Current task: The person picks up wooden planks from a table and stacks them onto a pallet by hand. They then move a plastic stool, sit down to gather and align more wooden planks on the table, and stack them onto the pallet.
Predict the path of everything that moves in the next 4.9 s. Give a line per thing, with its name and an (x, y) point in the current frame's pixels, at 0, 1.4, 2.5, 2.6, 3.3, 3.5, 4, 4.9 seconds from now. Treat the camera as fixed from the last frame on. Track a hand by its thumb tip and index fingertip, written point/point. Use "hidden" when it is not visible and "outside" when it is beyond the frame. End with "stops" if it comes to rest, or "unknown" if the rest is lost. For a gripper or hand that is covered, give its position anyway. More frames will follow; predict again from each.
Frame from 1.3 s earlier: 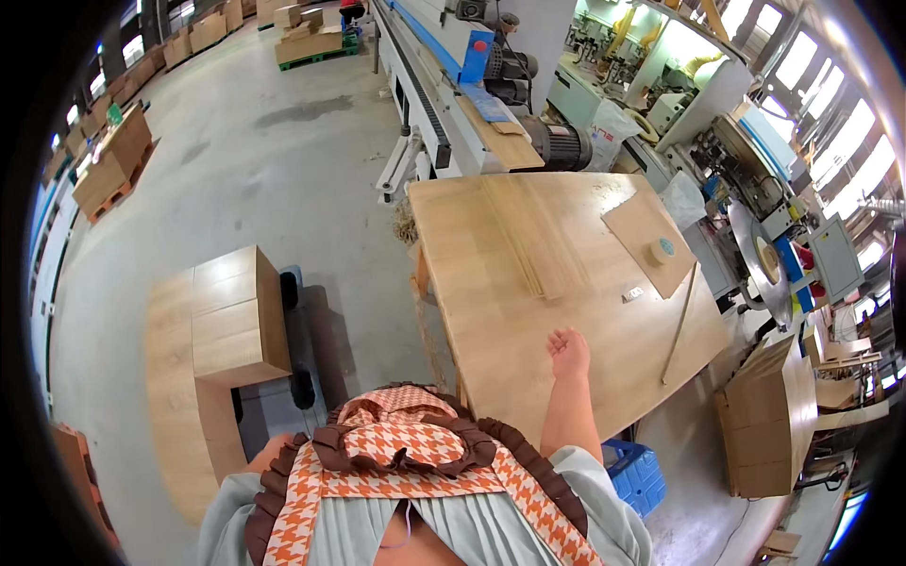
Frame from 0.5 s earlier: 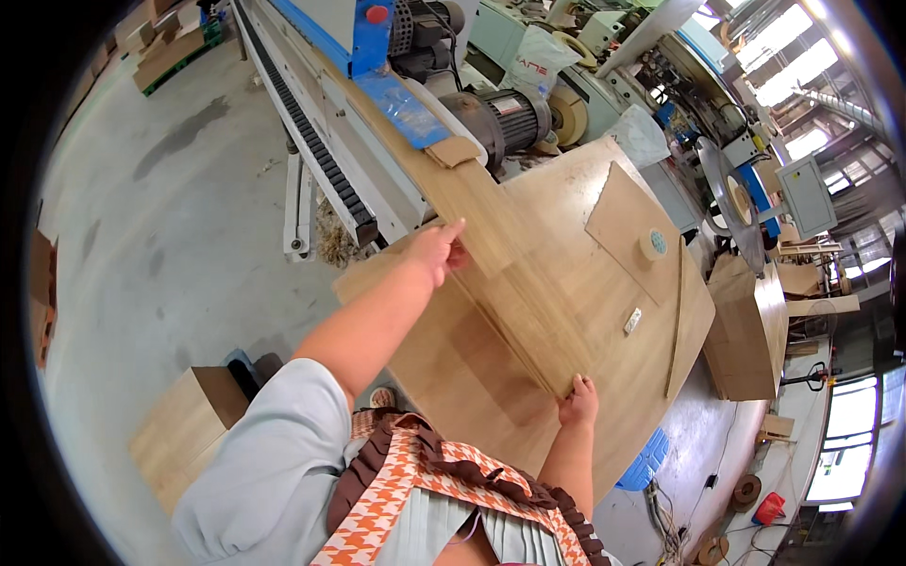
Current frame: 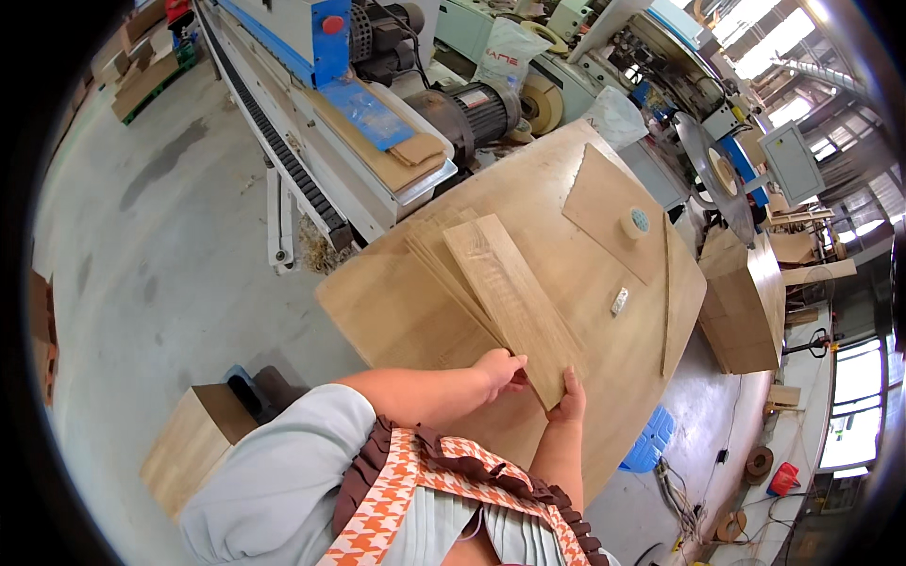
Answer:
small bunch of wooden planks: (512, 304) outside outside outside outside outside stops
left hand: (523, 353)/(526, 361) outside outside outside outside outside outside outside
right hand: (569, 368)/(563, 360) outside/(445, 557) outside outside outside outside outside outside

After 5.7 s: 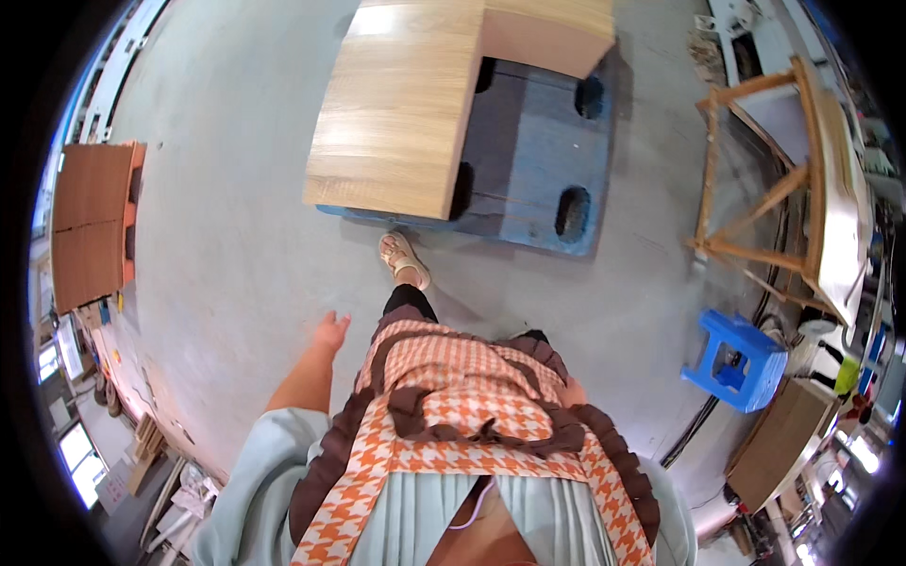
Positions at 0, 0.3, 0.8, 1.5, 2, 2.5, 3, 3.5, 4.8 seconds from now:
blue plastic stool: (736, 361) (736, 361) (736, 361) (736, 361) (730, 373) (691, 360) (647, 313) (653, 258) (690, 213)
left hand: (346, 315)/(331, 311) (460, 290)/(443, 275) (530, 214)/(524, 217) (813, 295)/(825, 291) (814, 288)/(825, 293) (817, 296)/(827, 305) (820, 298)/(827, 305) (829, 261)/(831, 279) (729, 65)/(718, 74)
right hand: (549, 380)/(564, 377) (629, 425)/(633, 421) (642, 402)/(640, 396) (734, 349)/(720, 353) (745, 383)/(734, 375) (708, 373)/(692, 366) (658, 321)/(640, 310) (665, 253)/(648, 246) (698, 177)/(691, 180)

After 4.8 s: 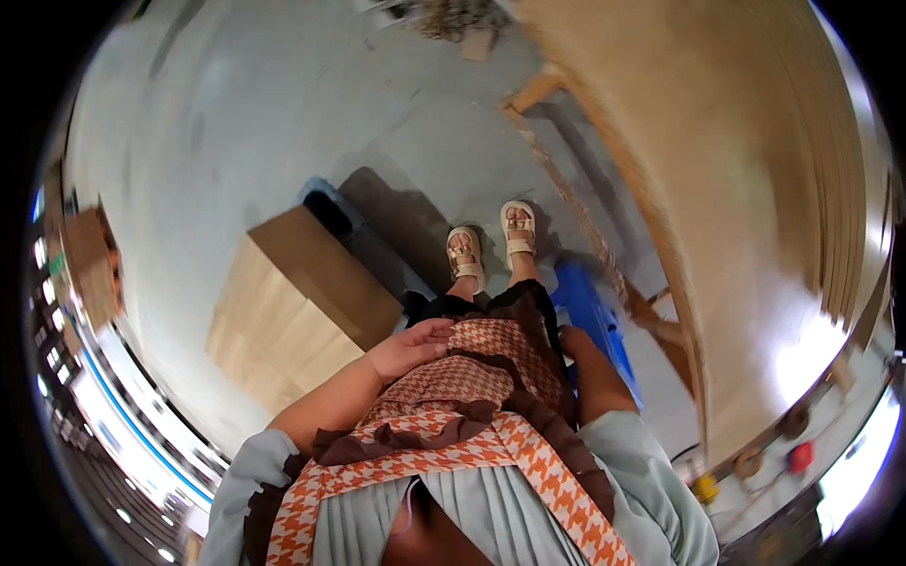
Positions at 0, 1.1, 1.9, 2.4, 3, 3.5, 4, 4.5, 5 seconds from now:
thick stack of wooden planks: (835, 184) (835, 184) (835, 184) (792, 86) (807, 149) (763, 295) (752, 293) (719, 307) (765, 328)
left hand: (441, 349)/(451, 324) (567, 390)/(568, 361) (554, 375)/(539, 352) (695, 356)/(692, 307) (808, 331)/(788, 286) (765, 411)/(766, 384) (757, 352)/(744, 286) (664, 450)/(671, 358) (678, 445)/(740, 384)
right hand: (556, 337)/(556, 329) (555, 326)/(545, 303) (863, 352)/(863, 335) (874, 236)/(856, 215) (835, 298)/(823, 269) (797, 411)/(793, 386) (785, 411)/(782, 387) (789, 403)/(793, 367) (823, 424)/(844, 378)

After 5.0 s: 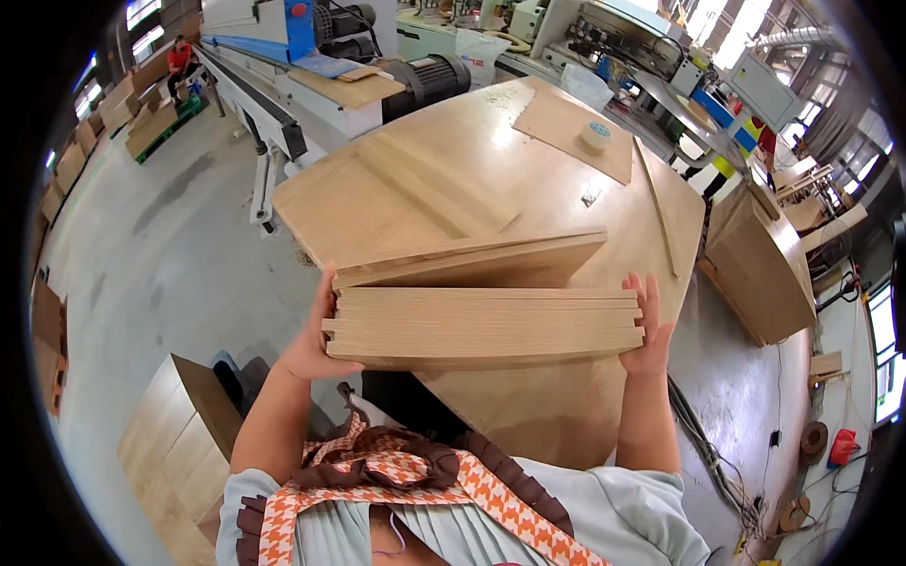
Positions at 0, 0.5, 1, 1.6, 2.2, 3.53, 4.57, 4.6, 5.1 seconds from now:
thick stack of wooden planks: (484, 311) (481, 317) (498, 315) (494, 327) (491, 319) (273, 513) (275, 507) (274, 507) (265, 507)
right hand: (661, 320)/(643, 276) (641, 269)/(605, 259) (667, 327)/(629, 303) (631, 395)/(623, 339) (605, 372)/(609, 329) (289, 476)/(293, 470) (299, 477)/(299, 472) (299, 477)/(298, 471) (286, 484)/(289, 478)

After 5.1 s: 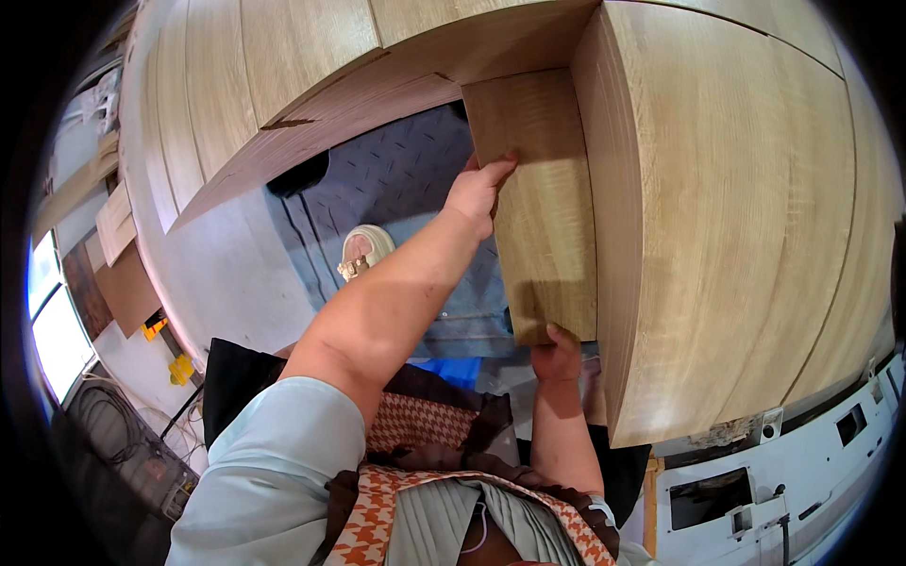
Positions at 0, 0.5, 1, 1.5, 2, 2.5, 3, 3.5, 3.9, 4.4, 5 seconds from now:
thick stack of wooden planks: (538, 209) (538, 207) (541, 212) (532, 325) stops
left hand: (512, 161)/(505, 145) (516, 185)/(514, 176) (528, 192)/(515, 183) (443, 285)/(421, 246) (414, 492)/(429, 477) (414, 486)/(430, 470) (403, 418)/(419, 398) (442, 395)/(453, 380) (465, 412)/(475, 399) (458, 451)/(477, 433) outside
right hand: (551, 328)/(562, 296) (553, 329)/(566, 296) (553, 320)/(561, 306) (504, 513)/(540, 503) (468, 551)/(477, 540) (465, 550)/(475, 538) (458, 542)/(470, 532) outside outside outside outside

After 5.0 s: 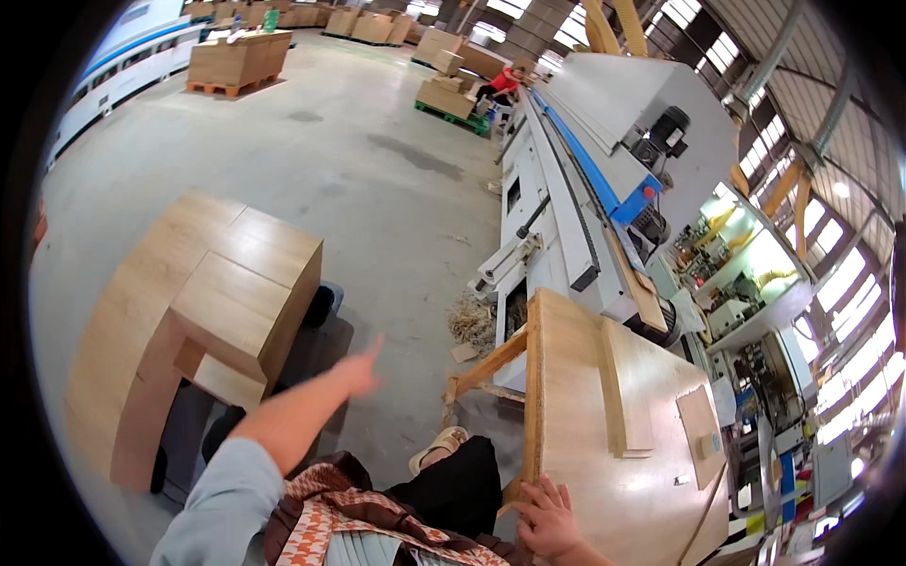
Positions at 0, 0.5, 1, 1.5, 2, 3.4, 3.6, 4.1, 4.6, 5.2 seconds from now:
left hand: (377, 383)/(372, 335) (432, 362)/(439, 322) (324, 485)/(326, 478) (326, 497)/(321, 475) (461, 277)/(429, 211) (329, 493)/(325, 479) (331, 494)/(327, 478) (332, 496)/(326, 481) (332, 493)/(324, 480) (325, 490)/(321, 475)

